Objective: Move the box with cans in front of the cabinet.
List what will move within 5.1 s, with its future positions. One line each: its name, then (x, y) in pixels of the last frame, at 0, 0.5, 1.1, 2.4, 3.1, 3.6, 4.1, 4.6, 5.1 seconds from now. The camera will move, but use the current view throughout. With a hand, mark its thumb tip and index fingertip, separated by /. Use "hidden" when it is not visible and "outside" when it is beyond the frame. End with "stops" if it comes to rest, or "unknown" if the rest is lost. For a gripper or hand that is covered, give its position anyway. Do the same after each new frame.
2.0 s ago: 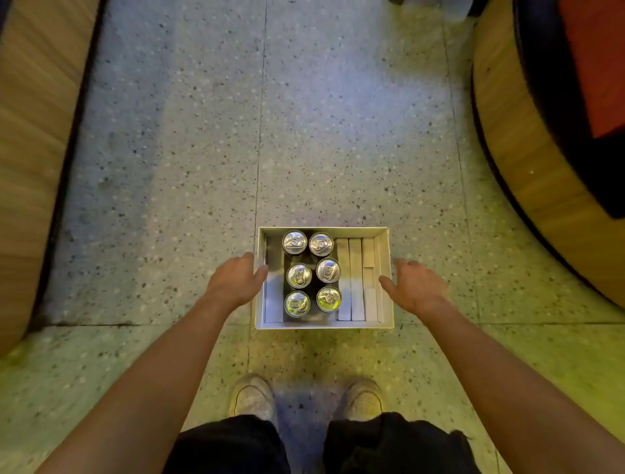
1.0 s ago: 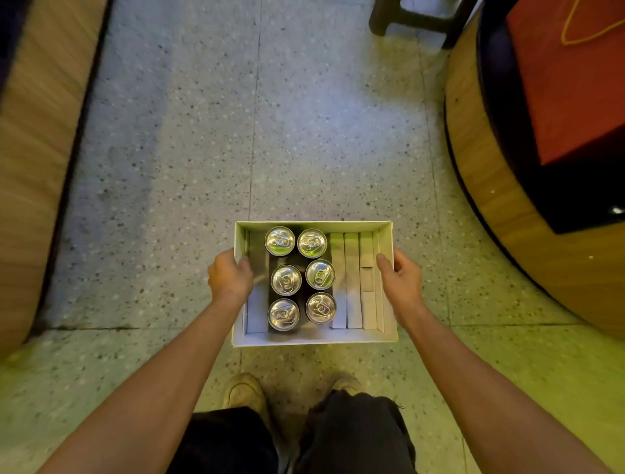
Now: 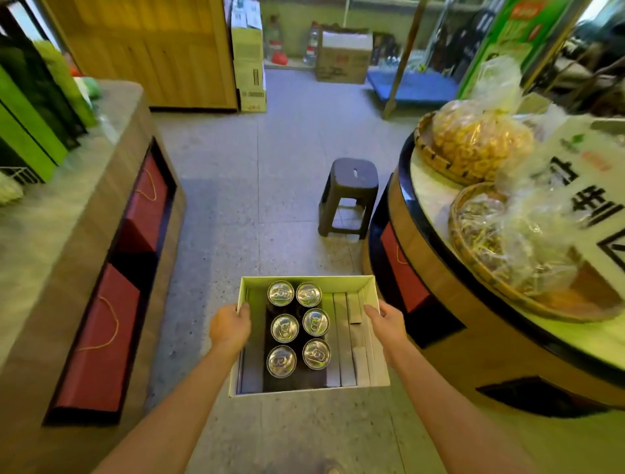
white cardboard box: (309, 335) (299, 267) (281, 182) (218, 60) (155, 30) (109, 15) (87, 11) (93, 6) (129, 64)
black Pepsi can: (282, 362) (274, 286) (264, 195) (211, 69) (151, 40) (107, 25) (80, 20) (80, 9) (117, 68)
black Pepsi can: (316, 355) (305, 284) (287, 193) (224, 66) (163, 36) (117, 20) (93, 17) (94, 12) (130, 69)
black Pepsi can: (284, 328) (277, 260) (263, 179) (206, 60) (144, 33) (99, 18) (75, 13) (84, 3) (120, 62)
black Pepsi can: (315, 323) (304, 258) (284, 175) (218, 56) (156, 26) (108, 11) (87, 8) (95, 4) (130, 62)
black Pepsi can: (281, 294) (275, 237) (259, 162) (199, 50) (136, 23) (88, 8) (68, 3) outside (119, 55)
black Pepsi can: (309, 295) (298, 235) (277, 158) (210, 44) (146, 16) (97, 1) outside outside (127, 53)
left hand: (245, 302)/(246, 317) (243, 236)/(244, 251) (235, 163)/(236, 175) (185, 52)/(189, 57) (120, 23)/(124, 33) (75, 9)/(81, 15) (52, 1)/(56, 11) outside/(71, 3) (109, 57)/(109, 64)
right hand: (367, 307)/(362, 300) (345, 245)/(343, 240) (315, 162)/(311, 162) (237, 47)/(234, 47) (170, 14)/(168, 13) (122, 3)/(121, 5) outside/(106, 2) outside (145, 57)/(142, 57)

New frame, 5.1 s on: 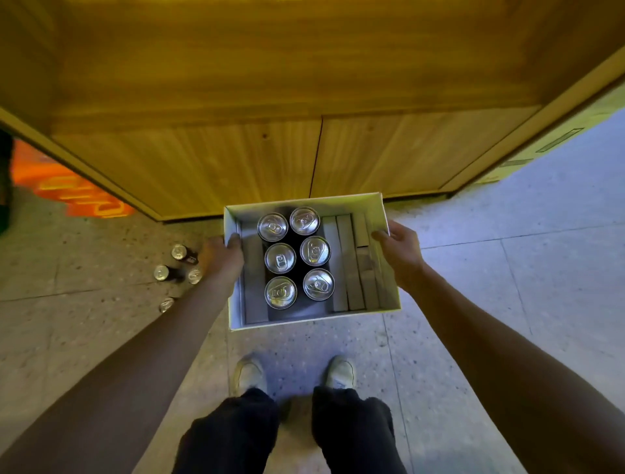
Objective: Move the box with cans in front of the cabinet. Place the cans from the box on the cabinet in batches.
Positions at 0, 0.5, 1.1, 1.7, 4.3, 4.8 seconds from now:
white cardboard box: (311, 261) (300, 272) (296, 248) (295, 241) stops
black Pepsi can: (280, 292) (282, 290) (279, 267) (279, 267) hidden hidden
black Pepsi can: (318, 284) (302, 286) (299, 263) (297, 263) hidden hidden
black Pepsi can: (280, 258) (282, 272) (278, 249) stops
black Pepsi can: (314, 251) (300, 269) (297, 246) stops
black Pepsi can: (273, 228) (278, 256) (275, 235) stops
black Pepsi can: (305, 222) (295, 254) (291, 232) stops
left hand: (234, 235)/(230, 247) (257, 256)/(253, 263) (255, 238)/(251, 242) (268, 255)/(260, 250) unknown
right hand: (375, 239)/(365, 238) (332, 262)/(325, 259) (328, 238)/(325, 235) (316, 251)/(326, 236) unknown

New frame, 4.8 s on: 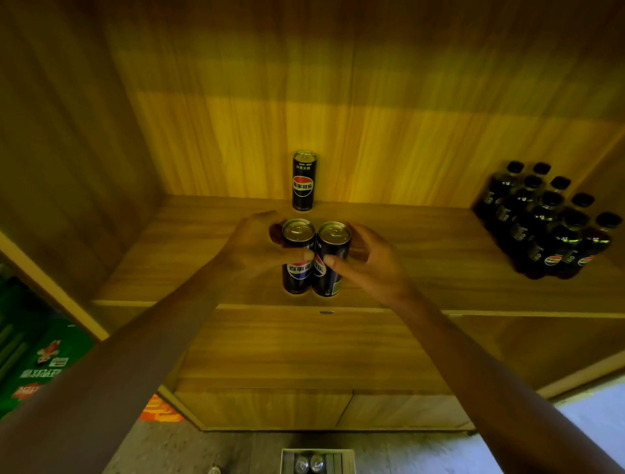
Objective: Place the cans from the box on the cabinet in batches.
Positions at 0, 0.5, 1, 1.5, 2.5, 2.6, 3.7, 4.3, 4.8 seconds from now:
black Pepsi can: hidden (303, 225) (300, 205) (300, 205) (300, 188) stops
black Pepsi can: (330, 259) (333, 227) (328, 193) (326, 192) (326, 177) stops
right hand: (325, 265)/(336, 239) (328, 224)/(338, 209) (323, 185)/(332, 172) (323, 183)/(330, 169) (336, 283)/(347, 247) (332, 309)/(345, 269) outside outside outside

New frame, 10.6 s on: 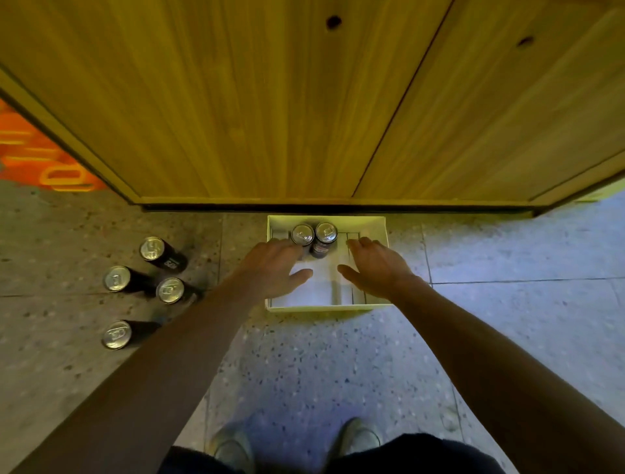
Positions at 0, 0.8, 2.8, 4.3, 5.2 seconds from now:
left hand: (310, 272)/(298, 257) (311, 245)/(302, 237) unknown
right hand: (339, 266)/(351, 246) (316, 247)/(333, 231) unknown

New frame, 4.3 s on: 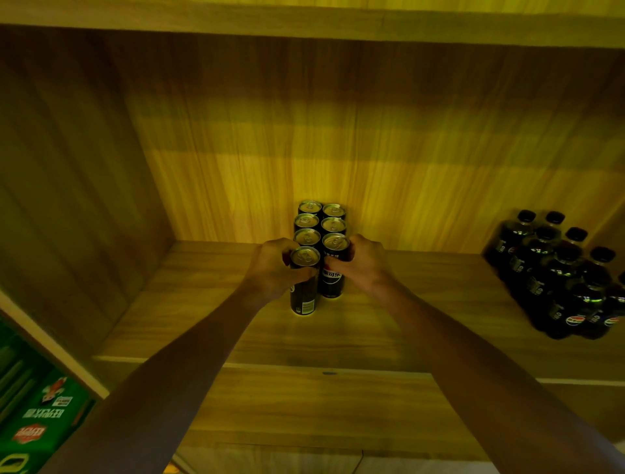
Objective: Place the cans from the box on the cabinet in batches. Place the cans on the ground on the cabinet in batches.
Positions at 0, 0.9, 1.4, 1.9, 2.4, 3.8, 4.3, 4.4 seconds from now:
left hand: (313, 275)/(307, 258) (280, 330)/(272, 284) outside/(207, 404) outside outside outside outside outside
right hand: (324, 262)/(338, 245) (355, 308)/(369, 271) (254, 452)/(266, 382) outside outside outside outside outside

